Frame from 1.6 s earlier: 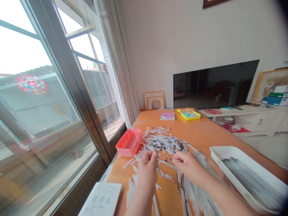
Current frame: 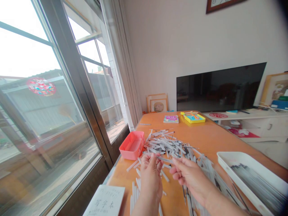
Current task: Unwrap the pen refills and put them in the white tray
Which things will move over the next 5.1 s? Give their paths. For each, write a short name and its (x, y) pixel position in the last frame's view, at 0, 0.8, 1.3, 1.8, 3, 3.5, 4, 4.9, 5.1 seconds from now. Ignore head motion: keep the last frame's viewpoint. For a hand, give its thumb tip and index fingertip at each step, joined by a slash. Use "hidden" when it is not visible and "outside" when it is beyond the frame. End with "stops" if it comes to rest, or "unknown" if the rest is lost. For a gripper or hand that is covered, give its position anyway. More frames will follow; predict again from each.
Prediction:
translucent pen tube with refill: (165, 160) (168, 158) (169, 159) (172, 154) (224, 153) hidden hidden hidden hidden
left hand: (154, 153)/(154, 157) (160, 156)/(161, 160) (160, 155)/(161, 160) (160, 154)/(157, 153) (162, 155)/(160, 154) (158, 154)/(155, 154) (153, 154)/(152, 155) (151, 155)/(150, 155) (163, 157)/(164, 162)
right hand: (173, 158)/(172, 164) (176, 155)/(176, 161) (176, 156)/(175, 160) (185, 151)/(185, 153) (228, 159)/(229, 160) unknown

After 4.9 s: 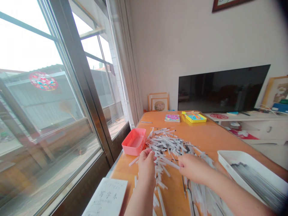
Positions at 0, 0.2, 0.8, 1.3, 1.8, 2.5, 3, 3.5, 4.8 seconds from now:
translucent pen tube: (171, 163) (170, 162) (155, 151) (155, 152) (163, 154) (177, 159) (178, 159) (178, 160) (161, 153)
thin black pen refill: hidden hidden hidden (175, 160) (180, 149) (186, 144) (186, 145) (183, 150) hidden
left hand: (155, 151)/(153, 151) (166, 152)/(166, 157) (158, 148)/(160, 153) (160, 149)/(160, 155) (166, 152)/(166, 152) (182, 164)/(181, 170) (181, 165)/(181, 172) (183, 165)/(181, 172) (161, 150)/(162, 149)
right hand: (185, 168)/(183, 171) (179, 166)/(179, 169) (183, 159)/(183, 160) (178, 163)/(180, 163) (179, 148)/(181, 154) (199, 132)/(195, 135) (199, 132)/(196, 136) (192, 137)/(189, 140) (176, 161)/(173, 163)

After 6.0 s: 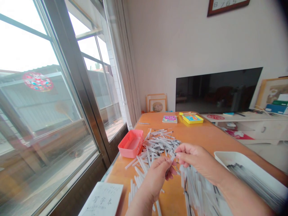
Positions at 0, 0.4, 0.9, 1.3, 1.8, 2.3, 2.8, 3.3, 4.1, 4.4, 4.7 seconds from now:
translucent pen tube: (170, 164) (171, 163) (172, 163) (174, 165) (175, 166) (175, 166) (175, 165) (175, 165) (173, 165) (173, 164) (171, 174)
left hand: (170, 161)/(176, 165) (171, 161)/(176, 167) (173, 161)/(177, 168) (177, 164)/(179, 173) (179, 164)/(178, 173) (179, 165)/(179, 173) (179, 166)/(178, 173) (178, 166)/(179, 172) (177, 163)/(178, 170) (178, 165)/(174, 169) (176, 163)/(178, 169)
right hand: (178, 154)/(177, 155) (177, 155)/(177, 156) (177, 156)/(176, 159) (179, 159)/(178, 161) (177, 156)/(184, 166) (177, 157)/(185, 166) (177, 156)/(185, 166) (177, 156)/(185, 165) (178, 157)/(178, 163) stops

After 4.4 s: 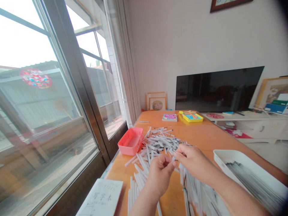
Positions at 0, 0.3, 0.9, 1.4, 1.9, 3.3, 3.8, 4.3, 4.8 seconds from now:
translucent pen tube: (173, 161) (171, 171) (173, 174) (172, 160) (185, 155) (192, 151) (190, 153) (182, 146) (171, 147)
left hand: (178, 163)/(174, 167) (176, 160)/(178, 167) (177, 162)/(180, 169) (178, 161)/(175, 166) (158, 168)/(165, 165) (184, 176)/(190, 168) (184, 177)/(187, 177) (170, 160)/(171, 161) (155, 149)/(153, 151)
right hand: (176, 153)/(181, 160) (177, 152)/(180, 161) (175, 152)/(180, 162) (172, 152)/(174, 159) (187, 141)/(191, 151) (194, 136)/(197, 146) (192, 137)/(196, 147) (189, 143)/(189, 143) (183, 145)/(184, 148)

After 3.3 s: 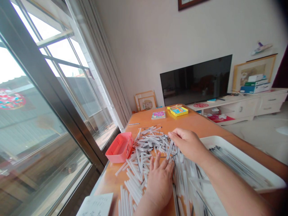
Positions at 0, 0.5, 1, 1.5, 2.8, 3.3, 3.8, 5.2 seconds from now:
translucent pen tube: (170, 149) (169, 150) (162, 145) (153, 148) (145, 157) (144, 158) (154, 157) (218, 137)
left hand: (169, 174)/(175, 164) (169, 175)/(173, 174) (154, 161)/(156, 162) (138, 154)/(138, 155) (136, 154)/(140, 151) (136, 155)/(140, 152) (137, 153)/(139, 154) (146, 155)/(147, 155)
right hand: (170, 134)/(175, 143) (169, 135)/(175, 143) (167, 141)/(168, 140) (162, 144)/(164, 147) (148, 160)/(144, 160) (148, 163)/(142, 162) (161, 142)/(157, 152) (213, 139)/(210, 133)

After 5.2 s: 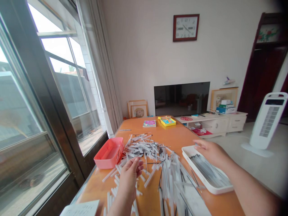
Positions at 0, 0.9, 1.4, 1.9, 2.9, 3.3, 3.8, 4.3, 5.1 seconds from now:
left hand: (140, 158)/(140, 160) (135, 158)/(135, 160) (129, 158)/(130, 158) (129, 159)/(130, 159) (132, 158)/(132, 164) stops

